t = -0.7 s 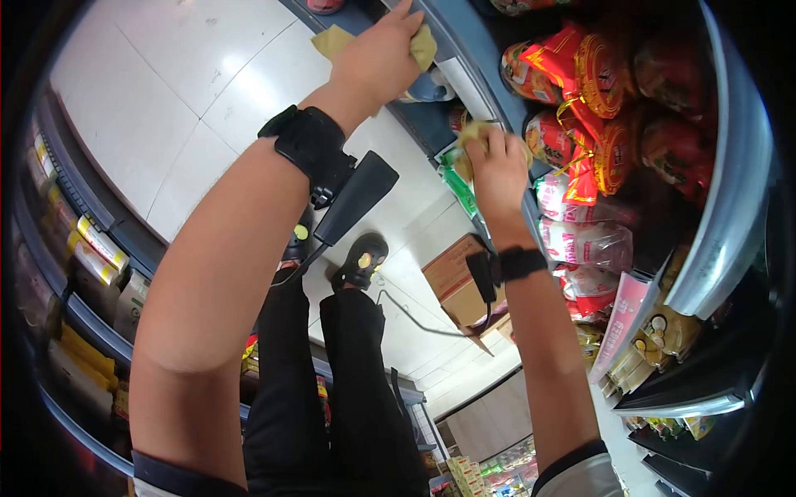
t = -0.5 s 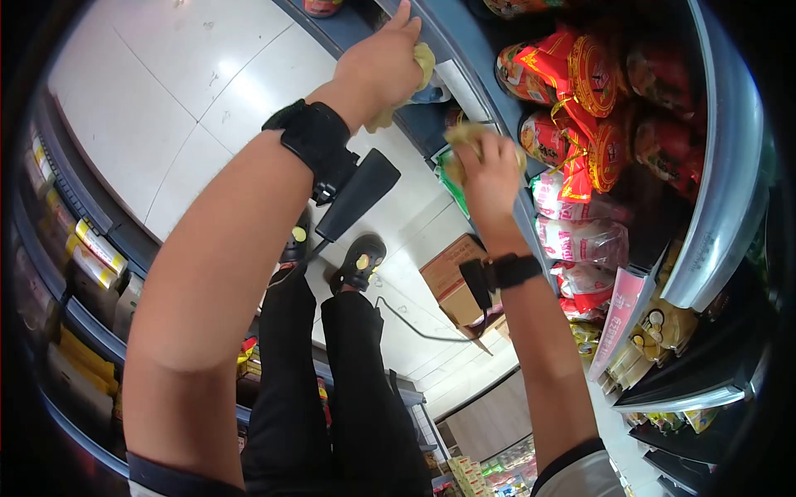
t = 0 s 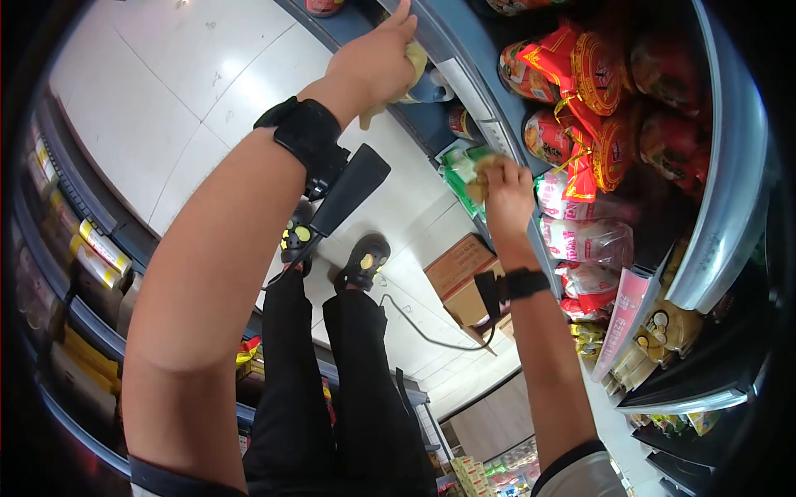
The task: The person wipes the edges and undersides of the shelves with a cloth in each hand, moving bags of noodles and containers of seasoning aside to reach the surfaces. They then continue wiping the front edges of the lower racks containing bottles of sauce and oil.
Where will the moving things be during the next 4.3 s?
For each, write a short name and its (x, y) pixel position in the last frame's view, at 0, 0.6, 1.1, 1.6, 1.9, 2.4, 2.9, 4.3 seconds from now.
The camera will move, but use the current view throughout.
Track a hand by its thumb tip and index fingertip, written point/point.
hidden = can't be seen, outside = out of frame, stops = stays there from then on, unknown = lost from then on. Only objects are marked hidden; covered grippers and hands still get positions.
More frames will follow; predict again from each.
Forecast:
yellow-green cleaning cloth: (413, 62) (415, 65) (421, 60) (444, 377) outside (676, 414) (585, 178) (574, 171)
yellow-green cleaning cloth: (483, 178) (488, 187) (480, 177) (525, 397) (555, 455) (633, 419) (612, 185) (624, 157)
left hand: (394, 57)/(408, 19) (401, 62)/(413, 21) (414, 64)/(413, 9) (428, 384)/(433, 304) unknown
right hand: (486, 177)/(484, 166) (490, 191)/(487, 178) (481, 190)/(483, 177) (530, 419)/(523, 415) (547, 462)/(546, 458) (624, 425)/(645, 419) (616, 195)/(625, 180) (636, 169)/(640, 151)

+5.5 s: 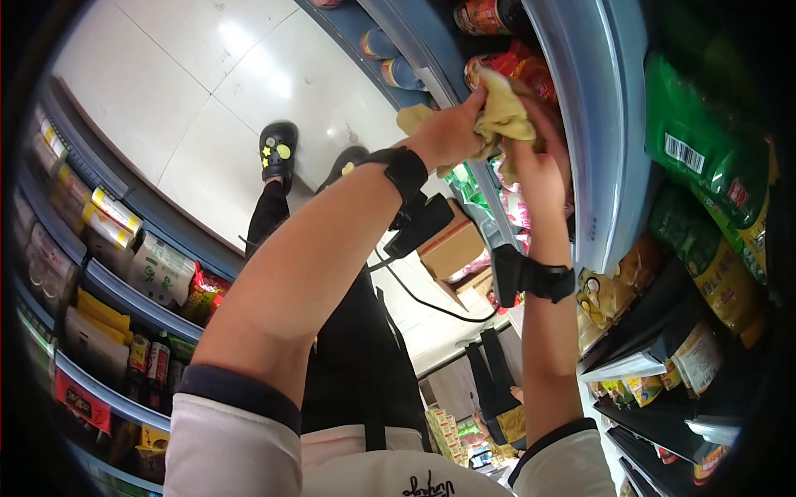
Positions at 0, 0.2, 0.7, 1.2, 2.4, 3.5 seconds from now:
yellow-green cleaning cloth: (483, 137) (485, 133) (451, 17) (386, 27) (436, 75) (527, 19)
yellow-green cleaning cloth: (507, 109) (512, 71) (526, 78) (509, 35) (495, 35) (575, 203)
left hand: (479, 142)/(483, 76) (472, 143)/(476, 80) (454, 29)/outside (489, 4)/outside (421, 74)/(422, 48) (475, 33)/outside
right hand: (519, 123)/(527, 96) (523, 112)/(530, 86) (539, 45)/(550, 30) (541, 25)/(555, 14) (516, 2)/outside (584, 237)/(589, 214)

